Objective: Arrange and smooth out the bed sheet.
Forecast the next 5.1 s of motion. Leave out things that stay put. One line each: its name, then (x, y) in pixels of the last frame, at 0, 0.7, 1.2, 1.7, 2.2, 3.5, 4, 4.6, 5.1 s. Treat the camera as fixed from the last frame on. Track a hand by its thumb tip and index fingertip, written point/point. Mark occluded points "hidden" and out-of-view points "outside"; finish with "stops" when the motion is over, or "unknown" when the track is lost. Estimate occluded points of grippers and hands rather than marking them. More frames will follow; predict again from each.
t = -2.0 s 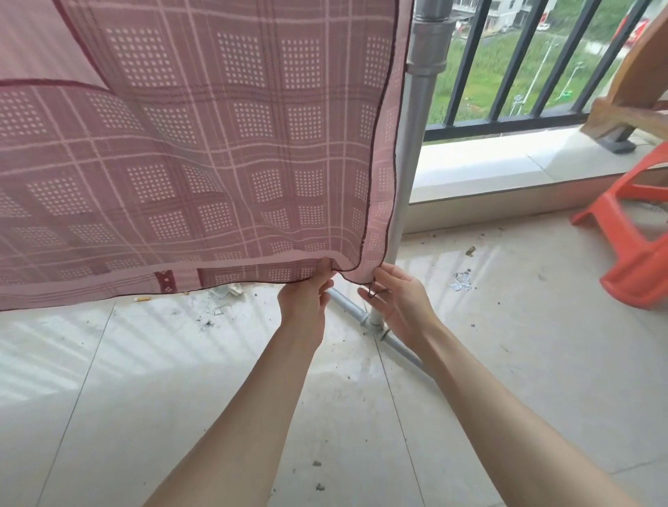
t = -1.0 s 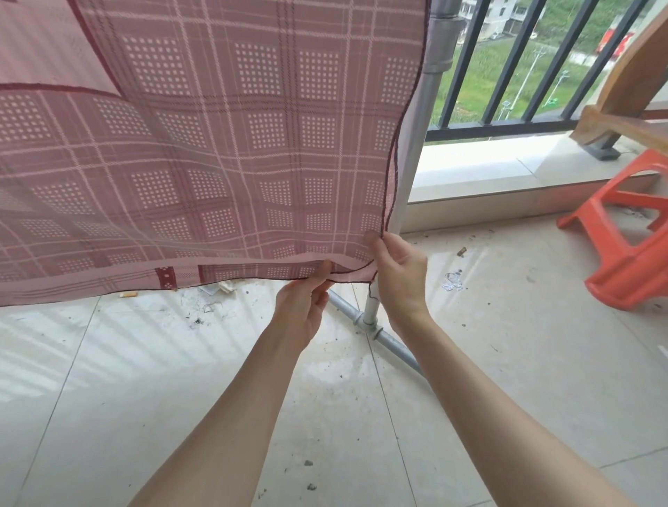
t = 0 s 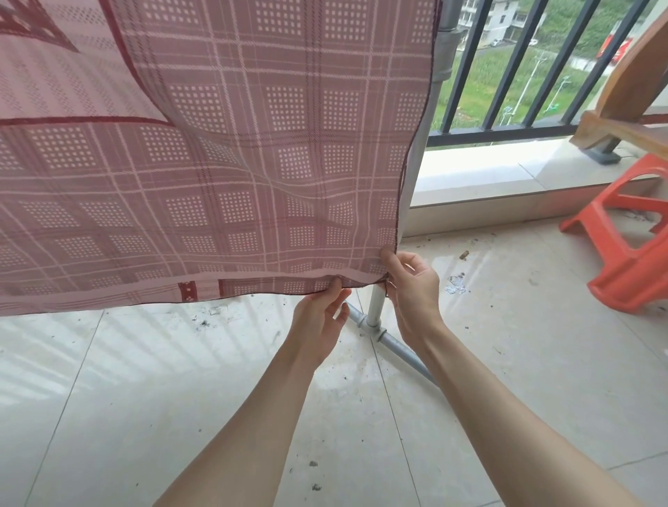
pink patterned bed sheet: (209, 152) (208, 149) outside outside outside (66, 190) (83, 189) (86, 169) (80, 179)
left hand: (344, 281)/(343, 278) (342, 286)/(345, 296) (43, 173)/(83, 88) unknown
right hand: (382, 250)/(384, 258) (373, 273)/(366, 289) (231, 43)/outside unknown

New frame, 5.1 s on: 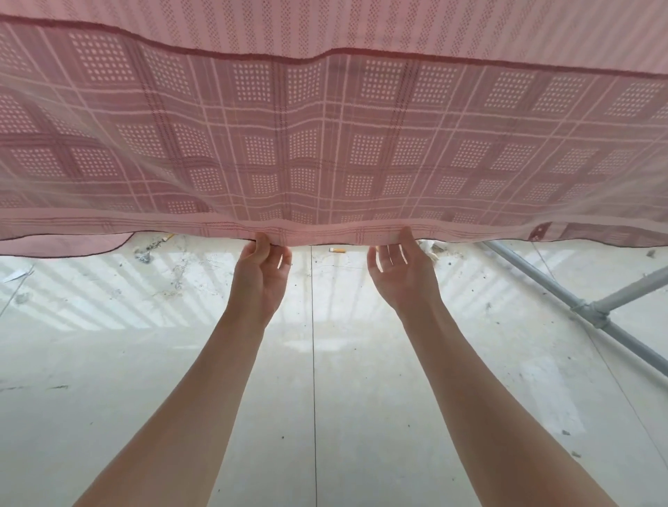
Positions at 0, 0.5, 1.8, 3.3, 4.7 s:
pink patterned bed sheet: (334, 123) (329, 119) hidden outside outside
left hand: (270, 233)/(267, 234) (272, 247)/(269, 252) unknown
right hand: (393, 226)/(393, 226) (398, 242)/(398, 244) unknown

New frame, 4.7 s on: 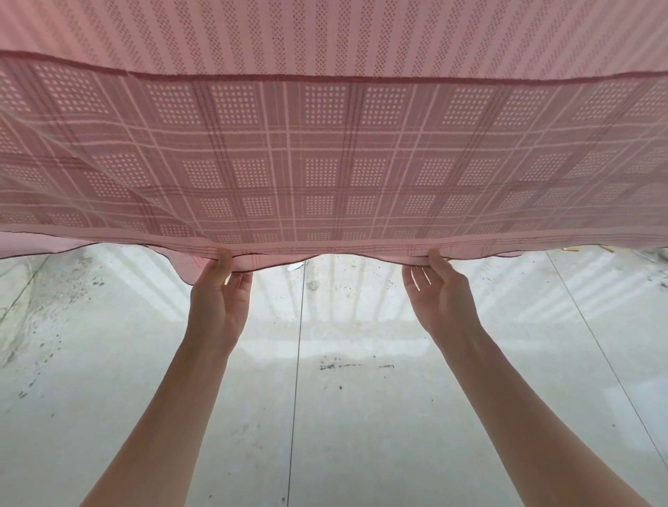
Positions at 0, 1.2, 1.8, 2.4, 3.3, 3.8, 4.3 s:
pink patterned bed sheet: (334, 128) (339, 129) (282, 167) (282, 167) (282, 167) (282, 167) outside
left hand: (233, 249)/(234, 241) (236, 275)/(235, 264) (235, 370)/(212, 350) unknown
right hand: (423, 250)/(424, 245) (423, 274)/(428, 262) (385, 345)/(394, 334) unknown

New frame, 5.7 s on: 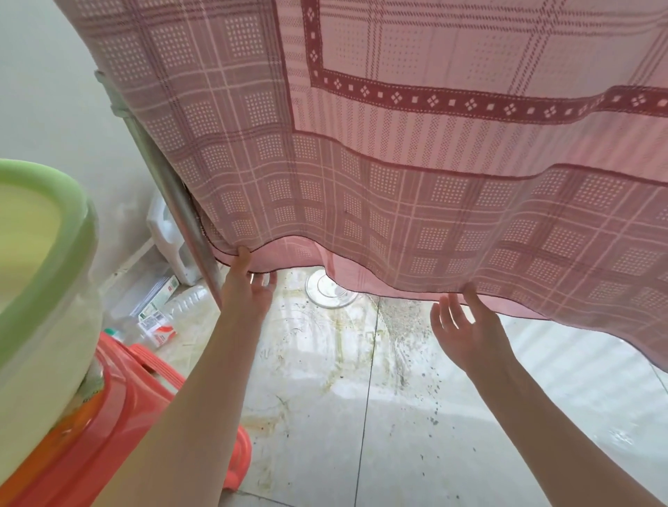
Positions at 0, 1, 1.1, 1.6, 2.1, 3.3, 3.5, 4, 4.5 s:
pink patterned bed sheet: (391, 152) (378, 150) (380, 151) (375, 149) (386, 157) (470, 20) (470, 20) (470, 20) outside
left hand: (252, 247)/(251, 243) (193, 288)/(187, 279) (194, 287)/(188, 278) (201, 289)/(196, 283) (248, 276)/(237, 269) (276, 329)/(257, 297) (287, 8)/outside unknown
right hand: (459, 280)/(455, 283) (426, 297)/(427, 296) (426, 301)/(425, 299) (423, 303)/(432, 302) (409, 301)/(407, 294) (462, 324)/(470, 289) outside unknown

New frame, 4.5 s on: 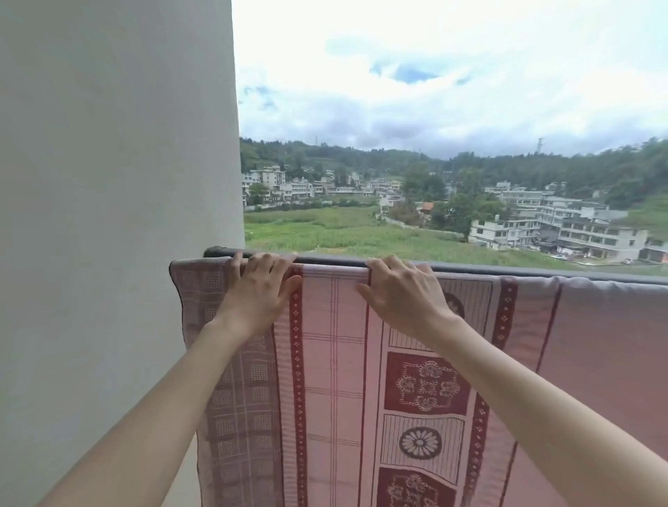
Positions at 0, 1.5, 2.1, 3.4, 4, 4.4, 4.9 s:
pink patterned bed sheet: (438, 387) (608, 411) outside outside outside outside outside
left hand: (298, 275)/(295, 257) outside/(655, 273) outside outside outside outside outside
right hand: (357, 284)/(369, 264) outside outside outside outside outside outside

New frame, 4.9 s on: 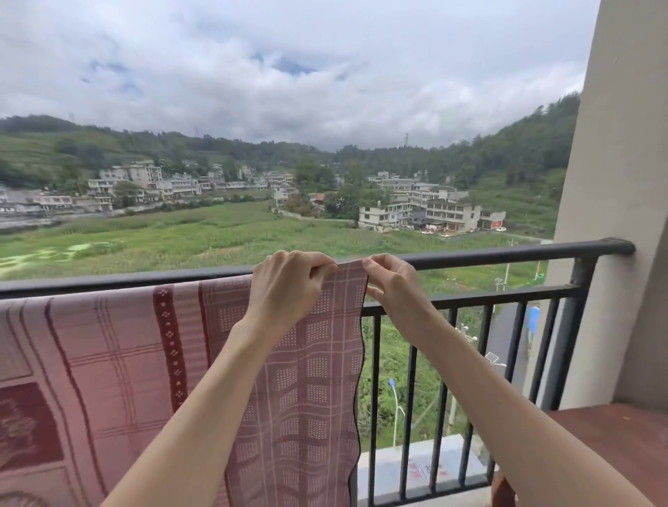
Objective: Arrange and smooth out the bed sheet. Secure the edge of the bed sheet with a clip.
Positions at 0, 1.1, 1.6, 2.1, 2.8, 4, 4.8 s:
pink patterned bed sheet: (177, 387) (193, 385) (206, 381) outside outside outside (125, 461)
left hand: (332, 263)/(334, 258) (356, 263)/(357, 263) (354, 273)/(353, 272) (519, 419)/(528, 379) outside outside outside
right hand: (360, 261)/(356, 269) (361, 291)/(354, 290) (368, 304)/(366, 298) (559, 427)/(578, 380) outside outside outside

